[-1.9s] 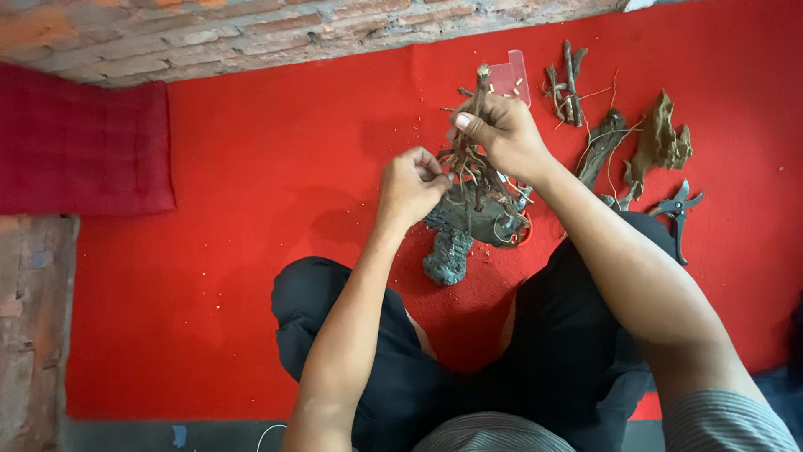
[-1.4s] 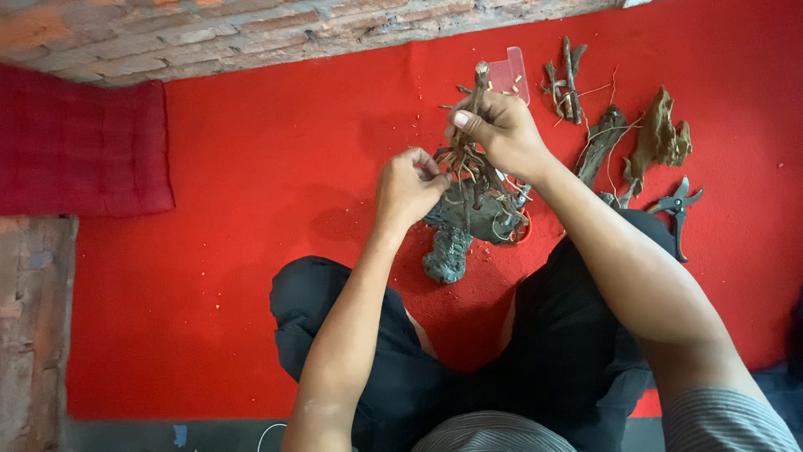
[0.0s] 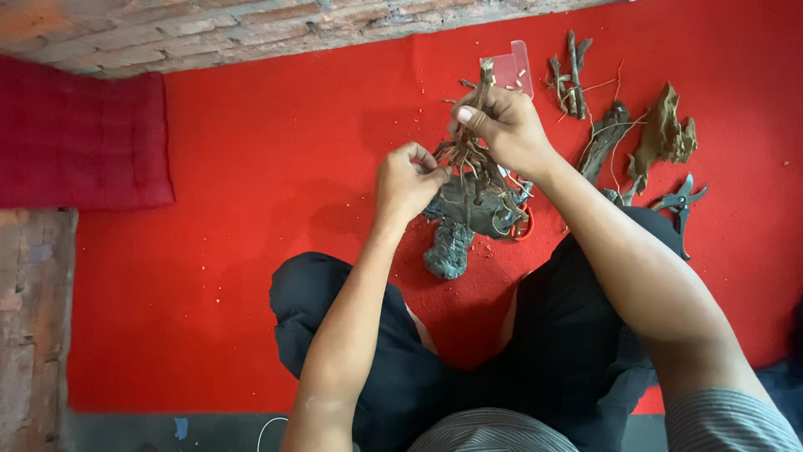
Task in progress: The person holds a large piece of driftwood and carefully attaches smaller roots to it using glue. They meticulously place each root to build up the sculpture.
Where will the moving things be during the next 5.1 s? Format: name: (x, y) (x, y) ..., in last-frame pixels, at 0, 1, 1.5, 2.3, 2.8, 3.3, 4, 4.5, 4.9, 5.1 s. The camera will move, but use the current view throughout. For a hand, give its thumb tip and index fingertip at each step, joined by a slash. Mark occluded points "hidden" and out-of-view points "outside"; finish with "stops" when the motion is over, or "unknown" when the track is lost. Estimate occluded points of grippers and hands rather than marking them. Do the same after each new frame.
thin pale forked root: (460, 183) (460, 182) (458, 182) (440, 194) (437, 194) (435, 193) (434, 193) (436, 193) (424, 197) (434, 192)
left hand: (443, 173)/(434, 170) (446, 171)/(437, 170) (442, 173)/(434, 171) (441, 167)/(437, 163) (440, 166)/(433, 163) (440, 164)/(431, 163) (441, 169)/(432, 163) (436, 173)/(437, 160) (421, 173)/(423, 163) (430, 176)/(430, 167)

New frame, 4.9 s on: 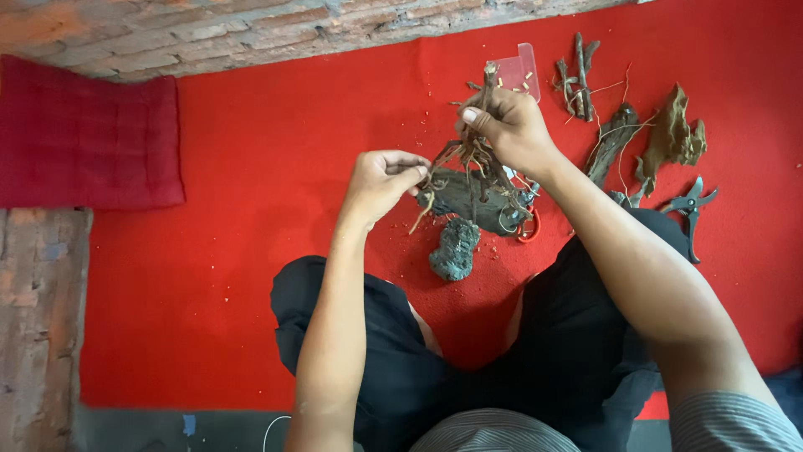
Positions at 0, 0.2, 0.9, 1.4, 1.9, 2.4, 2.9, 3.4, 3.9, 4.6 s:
thin pale forked root: (429, 197) (440, 193) (457, 189) stops
left hand: (426, 174)/(428, 164) (435, 176)/(435, 168) (448, 172)/(447, 161) (450, 174)/(447, 165) (451, 171)/(448, 165) (452, 172)/(448, 165) (450, 171)/(447, 164) (453, 169)/(449, 161) (450, 171)/(448, 163) (455, 171)/(453, 159)

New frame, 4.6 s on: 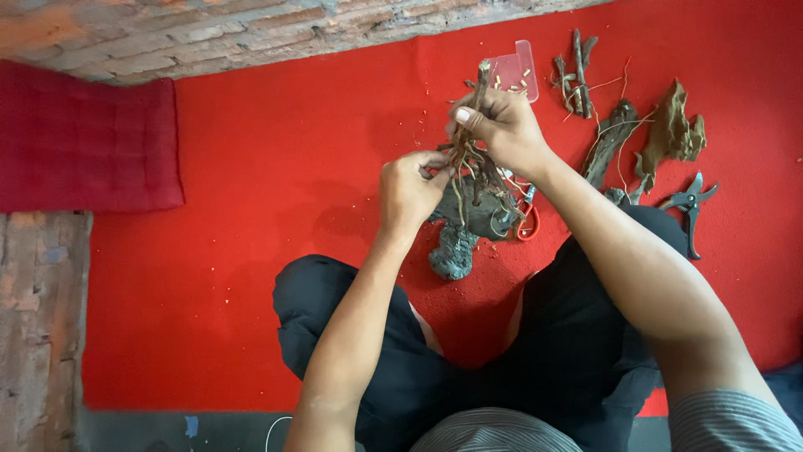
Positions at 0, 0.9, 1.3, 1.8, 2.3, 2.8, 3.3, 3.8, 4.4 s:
driftwood sculpture with trunk and roots: (477, 176) (474, 182) (471, 189) (474, 194) (478, 197) (481, 198) (482, 197) (495, 176) (469, 177)
thin pale forked root: (455, 188) (452, 195) (458, 202) (465, 208) (468, 211) (472, 211) (473, 211) (485, 188) (460, 183)
left hand: (451, 170)/(449, 158) (447, 174)/(445, 160) (456, 178)/(444, 144) (467, 184)/(462, 159) (470, 185)/(466, 165) (478, 186)/(468, 171) (475, 189)/(465, 175) (476, 155)/(478, 140) (451, 149)/(454, 136)
right hand: (452, 114)/(446, 116) (442, 122)/(439, 123) (441, 125)/(438, 124) (450, 123)/(445, 122) (452, 124)/(447, 124) (454, 119)/(449, 120) (449, 125)/(444, 126) (452, 78)/(451, 95) (427, 87)/(427, 98)

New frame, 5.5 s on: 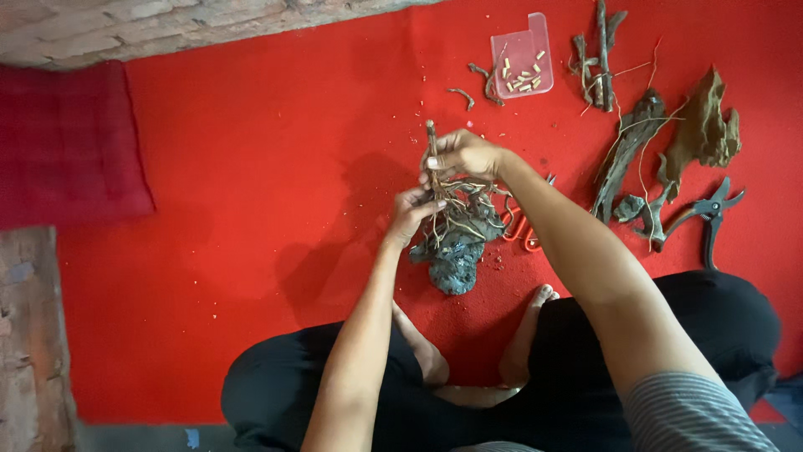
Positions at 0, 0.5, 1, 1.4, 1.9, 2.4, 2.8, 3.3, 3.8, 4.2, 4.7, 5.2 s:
driftwood sculpture with trunk and roots: (455, 215) (447, 222) (449, 225) (447, 225) (442, 222) (458, 193) (505, 207) (519, 229) (482, 219) (457, 212) (454, 214) (473, 210)
thin pale forked root: (449, 220) (443, 226) (443, 227) (441, 228) (436, 226) (433, 211) (434, 226) (436, 249) (438, 280) (436, 251) (429, 236) (409, 220)
left hand: (448, 204)/(443, 198) (448, 208)/(444, 191) (446, 210)/(442, 186) (443, 212)/(439, 189) (436, 210)/(433, 185) (425, 210)/(424, 158) (423, 318)/(421, 260) (436, 346)/(443, 301) (435, 281)/(416, 246) (427, 237)/(406, 194) (419, 214)/(397, 178) (391, 212)/(376, 174)
right hand: (419, 169)/(418, 166) (434, 173)/(437, 162) (509, 237)/(508, 247) (475, 230)/(460, 247) (470, 226)/(459, 243) (490, 188)/(478, 203) (504, 196)/(508, 176) (512, 219)/(518, 190) (499, 219)/(491, 210) (494, 212)/(475, 213) (489, 216)/(473, 231) (497, 226)/(500, 225)

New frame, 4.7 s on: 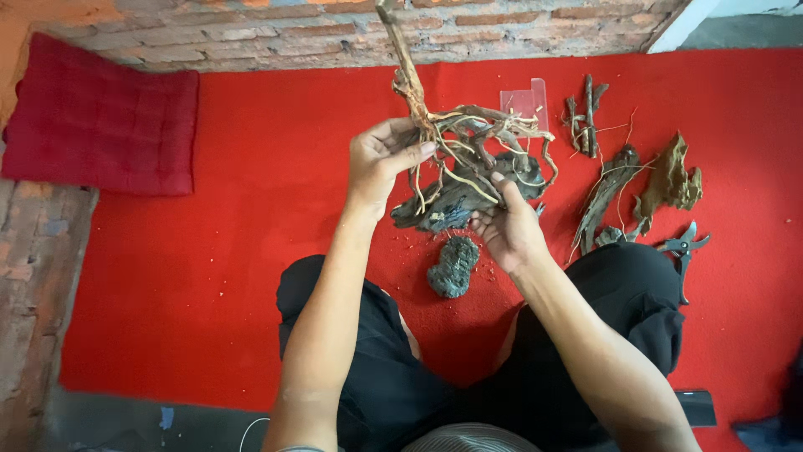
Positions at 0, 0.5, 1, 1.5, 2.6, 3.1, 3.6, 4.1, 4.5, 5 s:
driftwood sculpture with trunk and roots: (467, 163) (482, 161) (490, 162) (497, 162) (489, 150) stops
thin pale forked root: (445, 171) (431, 166) (409, 174) hidden (441, 148) (449, 162) (458, 172) (429, 153) (440, 160) (441, 166)
left hand: (441, 147)/(427, 123) (418, 155)/(411, 124) (402, 167)/(396, 139) (410, 165)/(405, 140) (426, 141)/(420, 135) (434, 148)/(425, 138) (442, 154)/(430, 140) (400, 136)/(379, 115) (418, 143)/(400, 119) (428, 147)/(420, 135)
right hand: (495, 174)/(481, 190) (500, 173)/(503, 179) (493, 188)/(509, 177) (493, 192)/(524, 170) (505, 175)/(514, 168) (507, 175)/(505, 171) (508, 174)/(499, 174) (510, 174)/(499, 175) (509, 173)/(496, 175) (504, 176)/(494, 177)

